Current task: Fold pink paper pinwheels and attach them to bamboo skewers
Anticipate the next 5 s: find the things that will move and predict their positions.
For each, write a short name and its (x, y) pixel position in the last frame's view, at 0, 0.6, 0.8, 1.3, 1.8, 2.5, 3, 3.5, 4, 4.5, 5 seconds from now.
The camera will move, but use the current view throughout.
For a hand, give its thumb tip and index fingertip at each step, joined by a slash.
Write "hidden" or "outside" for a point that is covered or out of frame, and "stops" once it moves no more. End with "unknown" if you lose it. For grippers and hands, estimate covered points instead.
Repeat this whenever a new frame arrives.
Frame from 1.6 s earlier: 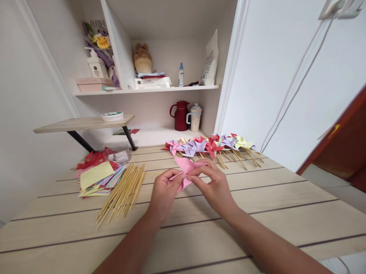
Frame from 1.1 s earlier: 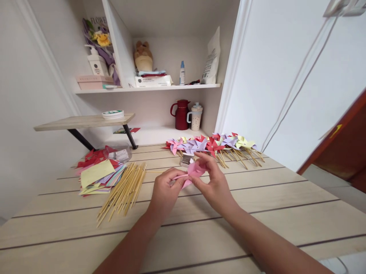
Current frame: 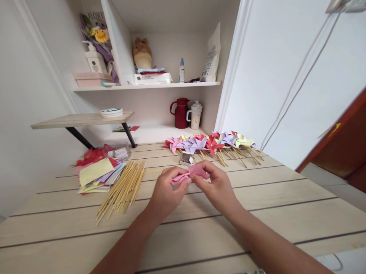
pink paper pinwheel: (191, 174) (193, 176) (192, 168) (179, 167) (181, 164) (181, 165) (172, 171) (173, 170) (173, 174) (173, 166) (173, 168)
left hand: (189, 179)/(189, 178) (205, 192)/(191, 157) (193, 176)/(172, 150) (180, 168)/(179, 169) (165, 163)/(172, 162) (158, 163)/(159, 161) (169, 166)/(172, 174) (166, 166)/(173, 171) (164, 175)/(170, 173) (161, 175)/(161, 173) (158, 172)/(164, 172)
right hand: (191, 174)/(193, 175) (198, 172)/(204, 171) (199, 167)/(204, 166) (184, 168)/(188, 168) (180, 165)/(184, 168) (180, 164)/(184, 165) (174, 171)/(174, 171) (180, 163)/(177, 177) (180, 163)/(180, 175) (181, 157)/(180, 168) (182, 159)/(180, 168)

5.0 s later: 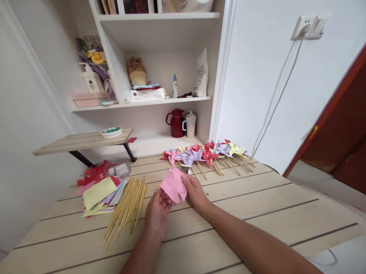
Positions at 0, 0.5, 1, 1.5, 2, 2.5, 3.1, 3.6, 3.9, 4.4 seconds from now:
pink paper pinwheel: (174, 185) (176, 182) (172, 183) (177, 177) (181, 177) (181, 181) (181, 182) (179, 184) stops
left hand: (161, 189)/(166, 188) (162, 188)/(167, 187) (166, 178)/(166, 177) (161, 173)/(171, 172) (179, 177)/(182, 174) (182, 180)/(180, 176) (180, 180)/(179, 178) (178, 179)/(179, 179) stops
right hand: (182, 176)/(180, 184) (183, 174)/(179, 180) (180, 174)/(177, 181) (184, 170)/(180, 175) (187, 169)/(184, 175) (184, 172)/(184, 178) (185, 173)/(187, 176) (182, 181)/(181, 174) (182, 178)/(183, 175) (182, 179)/(184, 177)

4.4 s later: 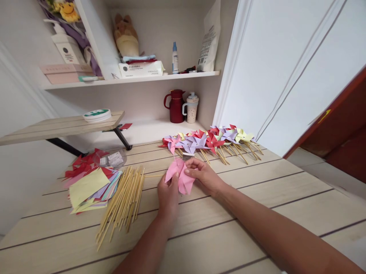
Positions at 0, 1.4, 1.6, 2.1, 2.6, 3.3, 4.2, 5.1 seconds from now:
pink paper pinwheel: (180, 176) (176, 173) (174, 172) (167, 171) (171, 172) stops
left hand: (178, 173)/(179, 171) (175, 170)/(176, 171) (173, 170)/(175, 173) (168, 169)/(169, 175) (174, 171)/(176, 175) (175, 171)/(176, 176) (176, 172)/(178, 175) (177, 173)/(178, 174)
right hand: (185, 171)/(186, 168) (189, 170)/(185, 162) (188, 173)/(182, 166) (182, 177)/(177, 172) (180, 174)/(182, 176) (180, 175)/(183, 179) stops

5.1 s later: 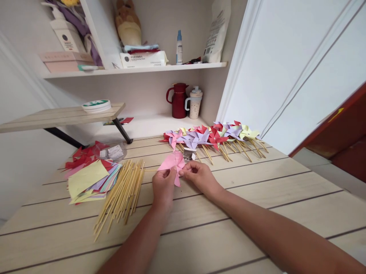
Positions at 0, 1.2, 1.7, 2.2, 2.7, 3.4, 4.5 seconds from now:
left hand: (177, 167)/(179, 168) (179, 166)/(180, 170) (180, 167)/(181, 170) (181, 166)/(181, 170) (182, 168)/(182, 169) (182, 168)/(181, 176) (174, 166)/(176, 165)
right hand: (179, 172)/(184, 176) (180, 171)/(183, 169) (180, 173)/(183, 172) (181, 172)/(183, 171) (180, 171)/(182, 169) (184, 165)/(187, 175) (184, 167)/(182, 157)

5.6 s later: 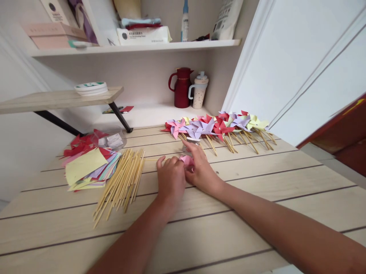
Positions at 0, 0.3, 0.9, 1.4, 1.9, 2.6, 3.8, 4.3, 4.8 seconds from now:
pink paper pinwheel: (187, 162) (186, 159) (186, 156) (188, 152) (203, 138) (208, 194) (205, 193) (222, 166) (214, 169)
single bamboo skewer: hidden hidden hidden (166, 162) (166, 162) (166, 162) (166, 162) (161, 162) (152, 192)
left hand: (181, 166)/(186, 170) (180, 161)/(186, 162) (175, 154)/(179, 151) (152, 150)/(160, 146) (160, 178)/(167, 173) outside/(140, 270) (123, 265)/outside (179, 161)/(174, 147) (159, 192)/(156, 195)
right hand: (187, 169)/(182, 141) (186, 165)/(184, 139) (186, 156)/(189, 160) (191, 150)/(191, 151) (206, 136)/(207, 137) (210, 183)/(210, 189) (207, 181)/(205, 184) (220, 164)/(215, 161) (216, 166)/(213, 163)

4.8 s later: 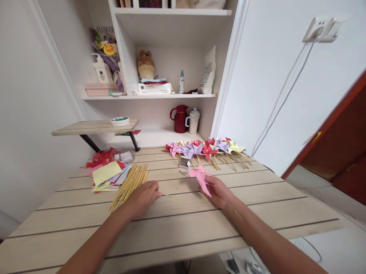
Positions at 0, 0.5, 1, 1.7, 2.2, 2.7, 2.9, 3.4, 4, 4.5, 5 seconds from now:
pink paper pinwheel: (200, 178) (189, 179) (190, 181) (189, 184) (176, 174) (186, 174) (185, 177) (178, 172) (167, 165) (174, 167) (178, 169)
single bamboo skewer: (156, 193) (150, 222) (144, 215) (137, 206) stops
left hand: (161, 192)/(158, 196) (165, 214)/(169, 197) (163, 196)/(172, 190) (174, 172)/(175, 169) (171, 170)/(175, 172) (179, 175)/(182, 174) (181, 177)/(185, 180) (174, 173)/(174, 176) (166, 169)/(164, 170) (169, 168)/(170, 169) (173, 171)/(172, 173)
right hand: (200, 176)/(199, 174) (191, 177)/(190, 176) (191, 179)/(189, 177) (191, 176)/(191, 177) (176, 167)/(179, 170) (184, 167)/(187, 170) (183, 169)/(187, 173) (183, 166)/(182, 161) (171, 179)/(171, 174) (186, 162)/(183, 157) (180, 172)/(178, 167)

